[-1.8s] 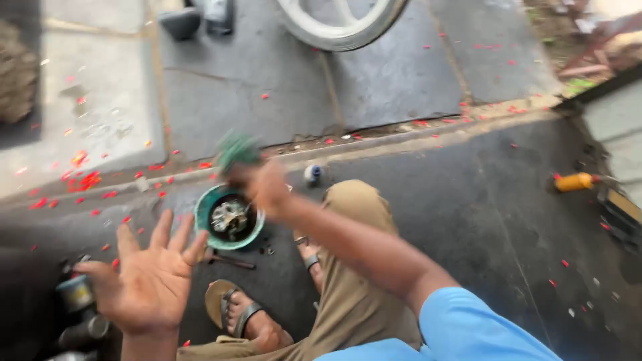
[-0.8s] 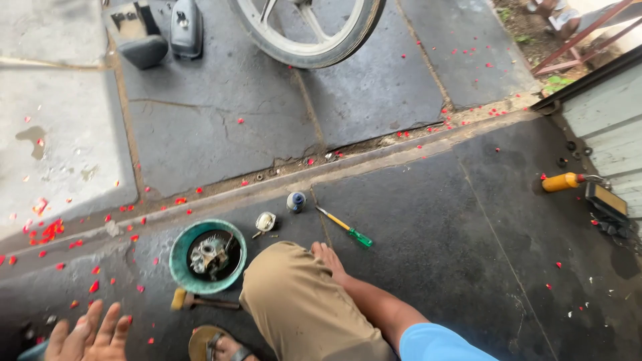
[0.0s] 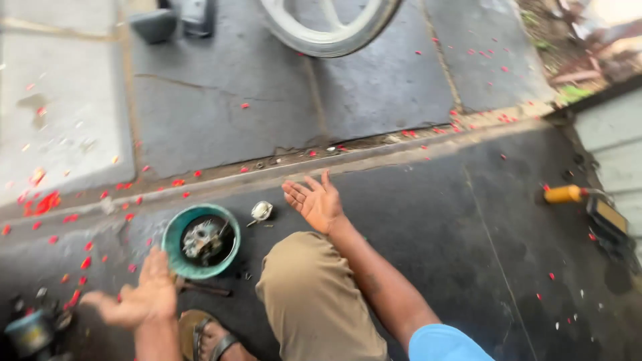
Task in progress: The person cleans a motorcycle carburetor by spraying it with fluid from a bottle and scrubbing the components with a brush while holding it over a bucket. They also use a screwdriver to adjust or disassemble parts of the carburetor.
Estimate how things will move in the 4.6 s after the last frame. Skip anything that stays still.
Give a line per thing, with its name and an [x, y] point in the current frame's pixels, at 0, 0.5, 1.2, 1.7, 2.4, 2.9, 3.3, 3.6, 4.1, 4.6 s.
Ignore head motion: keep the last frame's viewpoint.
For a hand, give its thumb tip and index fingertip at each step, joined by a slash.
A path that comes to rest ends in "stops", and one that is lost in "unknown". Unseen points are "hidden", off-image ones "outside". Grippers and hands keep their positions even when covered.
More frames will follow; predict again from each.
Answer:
grey squeeze bottle with blue nozzle: [290, 197] [290, 197] [287, 213] [260, 197] [133, 205] [144, 255] [154, 252] [137, 262] [141, 260] [134, 266]
metal carburetor body with wire: [204, 240] [204, 240] [204, 240] [179, 256] [168, 262] [176, 254] [185, 247] [161, 264] [150, 272] [152, 285]
left hand: [80, 306]/[126, 289] [156, 277]/[161, 273] [196, 263]/[155, 264] [187, 254]/[161, 258] [146, 270]/[153, 262] [158, 262]/[163, 257] [163, 262]/[178, 246] [147, 267]/[153, 252] [144, 285]/[141, 269] [111, 292]/[140, 268]
right hand: [330, 171]/[305, 177] [275, 184]/[280, 167] [280, 210]/[291, 215] [270, 197]/[260, 197] [137, 226]/[140, 195] [146, 276]/[155, 233] [158, 271]/[167, 231] [139, 283]/[148, 236] [143, 283]/[155, 235] [138, 288]/[142, 237]

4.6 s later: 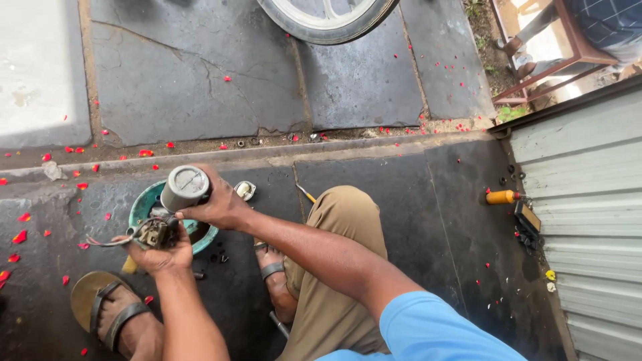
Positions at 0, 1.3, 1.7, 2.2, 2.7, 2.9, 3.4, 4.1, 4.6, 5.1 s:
grey squeeze bottle with blue nozzle: [184, 191] [198, 171] [198, 172] [193, 178] [198, 168] [198, 168] [200, 166] [199, 174] [189, 193] [189, 193]
metal carburetor body with wire: [157, 232] [179, 205] [179, 206] [189, 207] [190, 204] [190, 204] [185, 204] [183, 205] [180, 208] [176, 209]
left hand: [117, 232]/[146, 212] [160, 206]/[157, 205] [192, 205]/[166, 198] [207, 208]/[179, 198] [207, 210]/[177, 198] [207, 209]/[179, 198] [202, 207]/[170, 197] [159, 208]/[175, 198] [155, 211]/[175, 201] [148, 220]/[179, 202]
right hand: [178, 217]/[185, 166] [191, 193]/[203, 159] [191, 192]/[202, 159] [188, 199]/[197, 162] [191, 187]/[202, 157] [191, 185]/[204, 153] [190, 185]/[204, 154] [191, 191]/[203, 160] [183, 214]/[191, 183] [187, 212]/[191, 177]

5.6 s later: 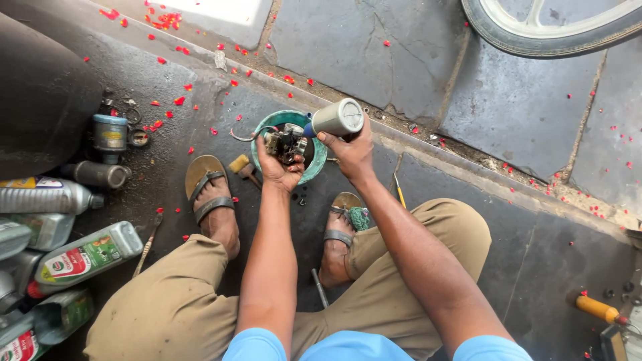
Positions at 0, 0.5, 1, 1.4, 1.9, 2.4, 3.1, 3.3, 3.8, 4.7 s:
grey squeeze bottle with blue nozzle: [335, 119] [334, 120] [339, 120] [332, 123] [331, 121] [365, 113] [388, 176] [385, 170] [372, 156] [372, 156]
metal carburetor body with wire: [285, 143] [287, 140] [285, 147] [283, 142] [292, 148] [288, 142] [291, 159] [291, 162] [295, 157] [338, 170]
left hand: [258, 134]/[289, 135] [263, 134]/[285, 125] [255, 135]/[291, 133] [253, 134]/[287, 132] [269, 137]/[291, 137] [260, 130]/[293, 127] [273, 140]/[293, 147] [274, 144]/[294, 152] [281, 132]/[295, 142] [346, 152]/[331, 160]
right hand: [319, 136]/[341, 112] [318, 138]/[342, 113] [322, 135]/[344, 112] [318, 137]/[340, 112] [315, 136]/[340, 110] [372, 105]/[364, 102] [385, 168]/[395, 155] [384, 169]/[392, 160] [425, 224]/[425, 219] [344, 254]/[345, 244]

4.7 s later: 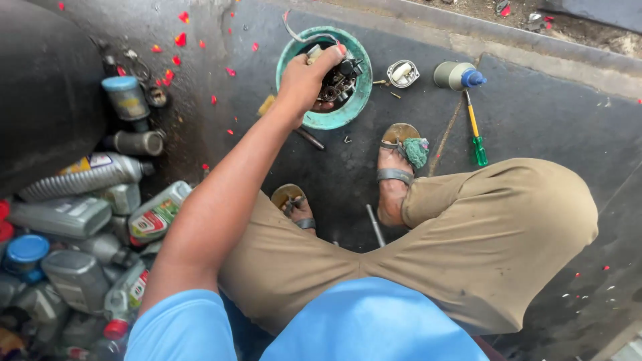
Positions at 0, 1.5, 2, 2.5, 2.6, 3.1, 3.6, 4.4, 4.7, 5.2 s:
green scrubbing rag: [415, 151] [359, 163] [366, 160] stops
metal carburetor body with wire: [336, 76] [283, 59] [276, 49] [267, 35] [265, 32] [246, 13] [255, 20] [264, 26] [258, 36] [258, 42]
paintbrush with dark handle: [299, 130] [299, 130] [299, 130] [299, 130] [272, 121] [334, 48] [298, 82] [353, 72] [321, 78] [316, 78]
left hand: [337, 47]/[329, 61] [275, 44]/[280, 54] unknown
right hand: [384, 170]/[386, 159] [374, 173]/[366, 164] [334, 152]/[325, 145] [286, 138]/[278, 119] [287, 131]/[279, 115] [332, 33]/[335, 26] [282, 75]/[284, 65] [312, 57]/[311, 45] [294, 68]/[286, 57] [290, 72]/[282, 61]

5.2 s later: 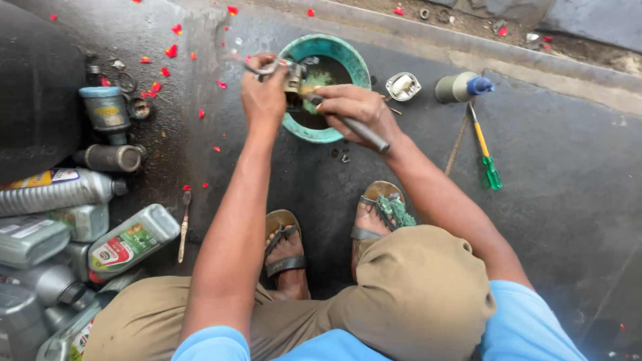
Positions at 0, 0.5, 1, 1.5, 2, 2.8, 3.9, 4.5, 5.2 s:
metal carburetor body with wire: [288, 80] [284, 94] [292, 90] [292, 92] [276, 82] [280, 75] [283, 101] [289, 98] [314, 97]
paintbrush with dark handle: [343, 117] [315, 103] [354, 86] [361, 73] [332, 80] [338, 98] [353, 114] [358, 99] [378, 76]
left hand: [281, 69]/[274, 65] [267, 75]/[269, 68] [286, 74]/[282, 66] [280, 73]/[283, 63] [261, 61]/[265, 51] [274, 59]/[275, 51] [265, 79]/[281, 78] [270, 78]/[279, 74] [295, 78]/[297, 68]
right hand: [328, 123]/[322, 112] [305, 102]/[304, 91] [337, 89]/[339, 80] [341, 72]/[342, 65] [318, 85]/[321, 79] [335, 103]/[334, 90] [345, 111]/[343, 97] [340, 96]/[340, 86] [359, 76]/[357, 71]

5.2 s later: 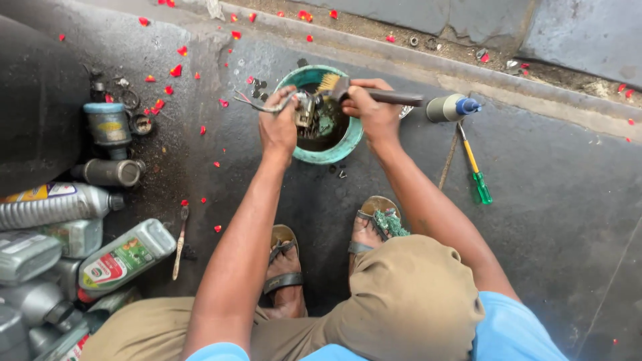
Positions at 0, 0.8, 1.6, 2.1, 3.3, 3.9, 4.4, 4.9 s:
metal carburetor body with wire: [308, 111] [289, 95] [296, 93] [302, 102] [293, 95] [316, 104] [308, 113] [306, 112]
paintbrush with dark handle: [369, 94] [359, 125] [328, 145] [356, 114] [368, 107] [392, 104] [367, 114] [368, 85]
left hand: [291, 93]/[293, 84] [275, 81]/[272, 70] [289, 83]/[280, 78] [293, 84]/[290, 84] [296, 78]/[274, 72] [289, 80]/[316, 83] [326, 124]/[306, 75] [316, 125]/[290, 72]
right hand: [351, 93]/[350, 89] [338, 126]/[336, 115] [328, 142]/[321, 134] [346, 117]/[342, 106] [343, 108]/[343, 99] [372, 102]/[374, 91] [346, 117]/[343, 106] [343, 93]/[342, 84]

